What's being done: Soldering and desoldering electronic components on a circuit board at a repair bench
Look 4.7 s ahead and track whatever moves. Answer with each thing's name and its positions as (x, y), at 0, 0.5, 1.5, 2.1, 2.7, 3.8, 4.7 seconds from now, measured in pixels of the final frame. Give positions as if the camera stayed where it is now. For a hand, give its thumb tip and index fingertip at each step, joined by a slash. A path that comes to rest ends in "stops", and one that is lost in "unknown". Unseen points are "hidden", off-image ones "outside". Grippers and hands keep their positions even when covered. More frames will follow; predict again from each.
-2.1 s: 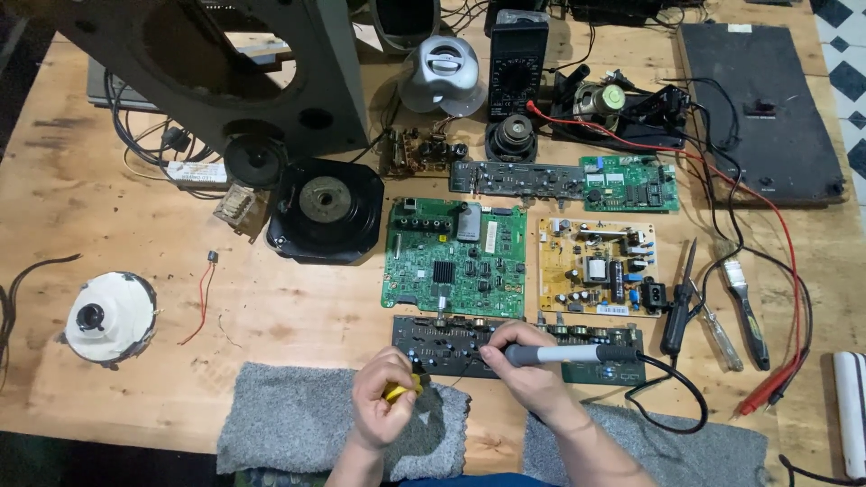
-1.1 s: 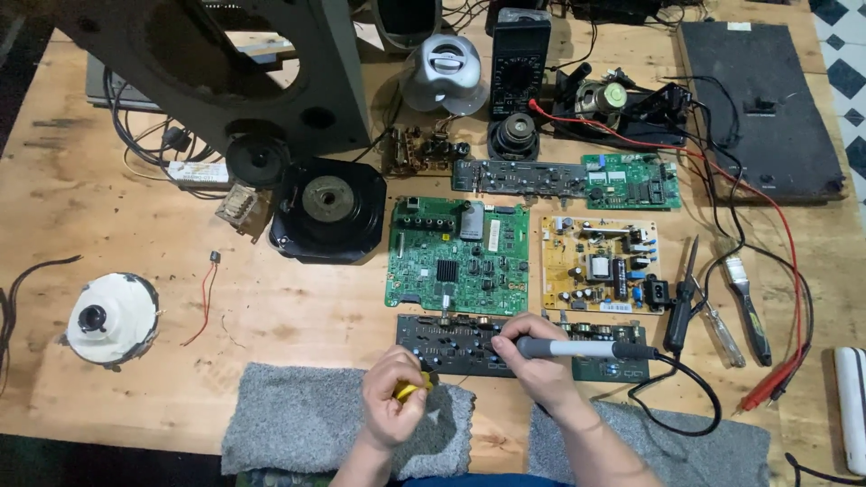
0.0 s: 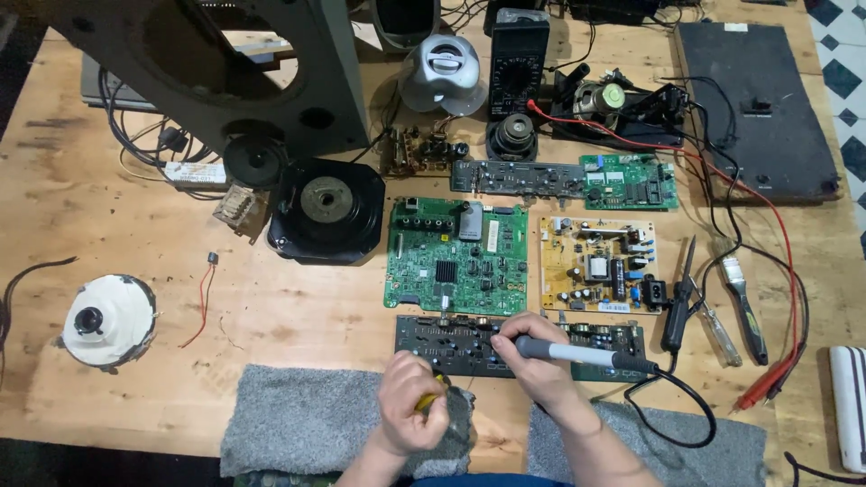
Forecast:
grey and white soldering iron: (567, 353) (567, 354) (565, 338) (578, 376) (593, 397) (578, 395) (568, 409)
yellow solder wire spool: (429, 395) (435, 396) (422, 385) (413, 397) (413, 406) (396, 399) (389, 395)
left hand: (438, 399)/(436, 403) (444, 404)/(441, 406) (432, 392)/(427, 395) (420, 399)/(418, 400) (421, 411)/(418, 413) (405, 401)/(404, 406) (399, 398)/(396, 397)
right hand: (491, 337)/(499, 342) (494, 338)/(500, 343) (498, 336)/(501, 342) (504, 375)/(494, 366) (506, 370)/(514, 376) (493, 371)/(502, 373) (487, 377)/(497, 376)

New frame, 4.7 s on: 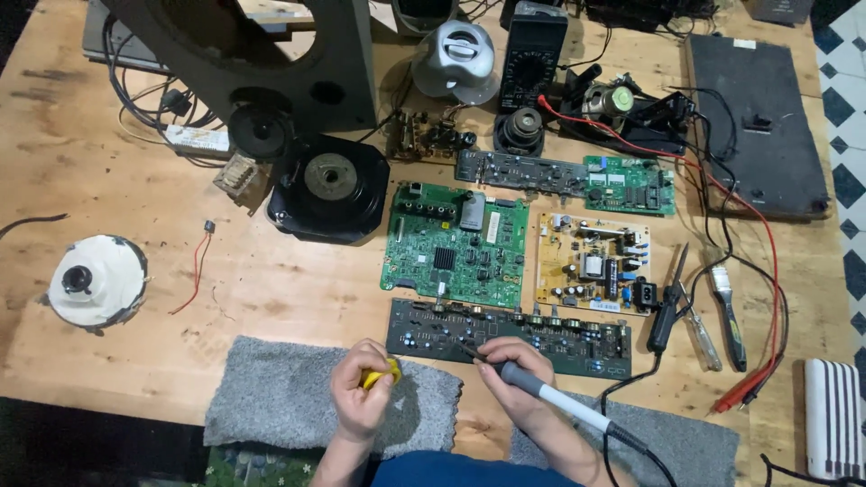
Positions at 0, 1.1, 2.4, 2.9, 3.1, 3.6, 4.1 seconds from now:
grey and white soldering iron: (555, 398) (540, 406) (635, 400) (617, 403) (617, 406) (626, 403) (653, 424)
yellow solder wire spool: (380, 373) (371, 383) (479, 325) (466, 318) (468, 323) (463, 324) (490, 313)
left hand: (390, 377)/(387, 375) (381, 386)/(379, 390) (487, 327)/(490, 332) (479, 320)/(483, 320) (477, 324)/(481, 326) (477, 328)/(479, 331) (483, 312)/(477, 295)
right hand: (478, 362)/(488, 362) (468, 370)/(472, 364) (554, 339)/(566, 341) (545, 336)/(553, 342) (546, 337)/(554, 343) (555, 335)/(557, 342) (573, 375)/(567, 367)

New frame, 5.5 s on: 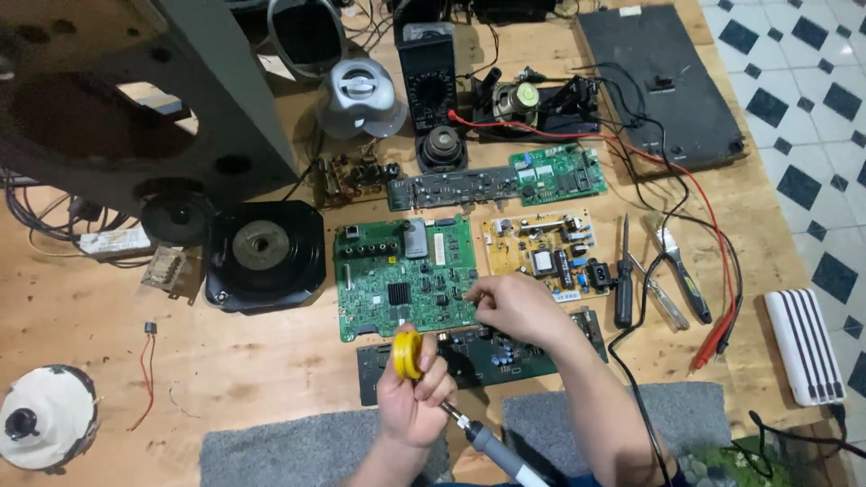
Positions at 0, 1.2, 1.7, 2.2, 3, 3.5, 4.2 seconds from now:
grey and white soldering iron: (521, 471) (518, 452) (520, 452) stops
right hand: (481, 311)/(467, 302) (491, 307)/(484, 290) (494, 305)/(485, 280) (492, 303)/(516, 314) (495, 304)/(520, 320) (499, 307)/(527, 326) (527, 292)/(556, 319)

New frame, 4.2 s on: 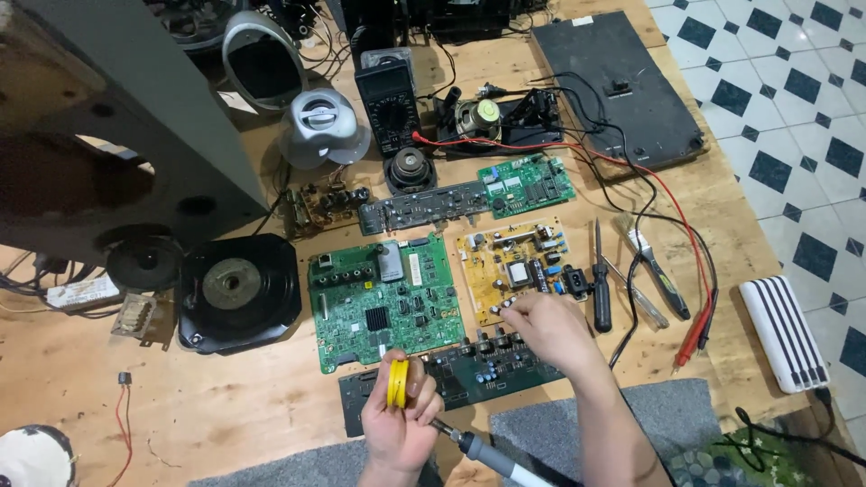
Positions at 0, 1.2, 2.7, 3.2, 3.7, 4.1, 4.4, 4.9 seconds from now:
grey and white soldering iron: (514, 471) (513, 469) (526, 479) (527, 480) (520, 475) (523, 479) (640, 402) (601, 408)
yellow solder wire spool: (398, 383) (398, 384) (404, 387) (405, 388) (378, 390) (383, 388) (383, 388) (401, 403)
left hand: (391, 367)/(402, 360) (391, 367)/(402, 358) (399, 372)/(410, 366) (400, 372)/(411, 365) (377, 381)/(383, 366) (382, 378)/(389, 364) (369, 376)/(374, 368) (411, 402)/(416, 398)
right hand: (506, 306)/(536, 331) (479, 325)/(500, 347) (528, 318)/(531, 312) (526, 326)/(527, 320) (482, 398)/(480, 397) (459, 471)/(459, 417) (601, 379)/(567, 370) (520, 369)/(533, 375)

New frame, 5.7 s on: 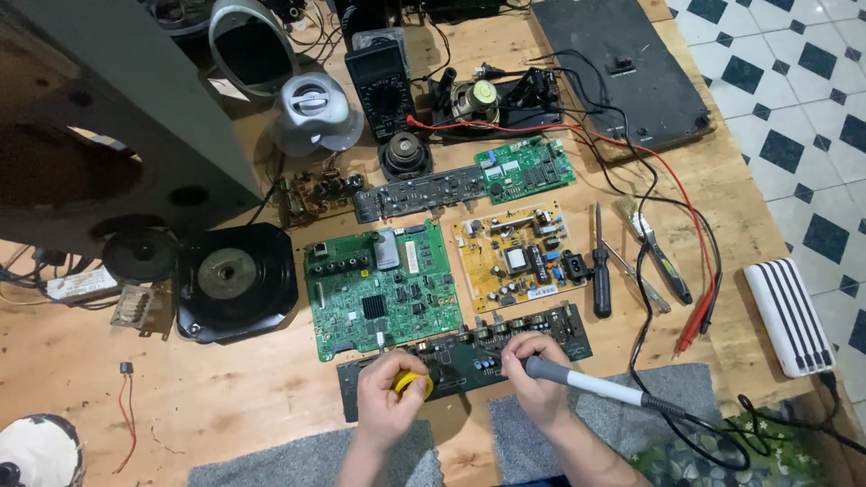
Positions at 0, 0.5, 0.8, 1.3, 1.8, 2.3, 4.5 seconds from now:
grey and white soldering iron: (583, 381) (581, 387) (578, 384) (589, 384) (597, 388) (586, 391) (565, 422)
yellow solder wire spool: (413, 384) (411, 385) (411, 384) (423, 385) (422, 381) (474, 407) (477, 379)
left hand: (422, 380)/(424, 377) (420, 380)/(422, 377) (420, 380)/(422, 379) (430, 381)/(434, 381) (427, 374)/(433, 371) (478, 408)/(467, 365) unknown
right hand: (505, 353)/(517, 360) (504, 351)/(516, 358) (503, 352)/(514, 359) (512, 347)/(521, 356) (519, 349)/(529, 357) (510, 393)/(492, 363) (487, 389)/(493, 361)

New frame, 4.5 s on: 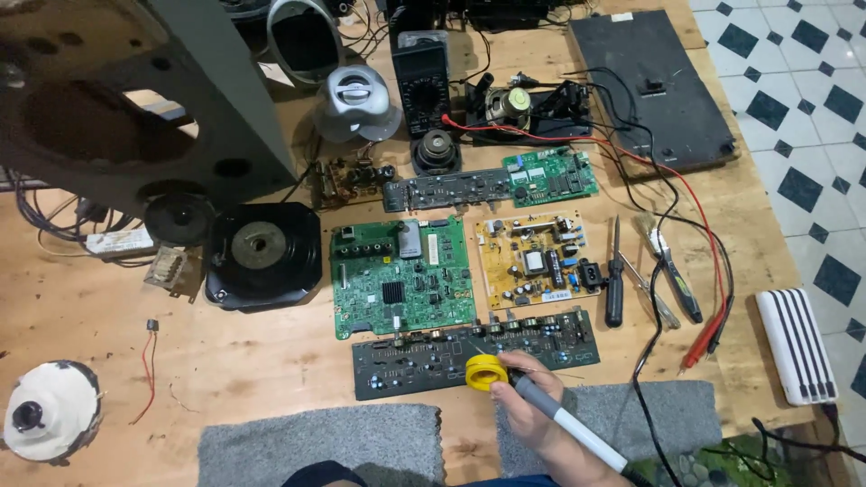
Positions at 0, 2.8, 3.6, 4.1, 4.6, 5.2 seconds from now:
grey and white soldering iron: (568, 423) (569, 415) (564, 403) (571, 405) (525, 380) (574, 401)

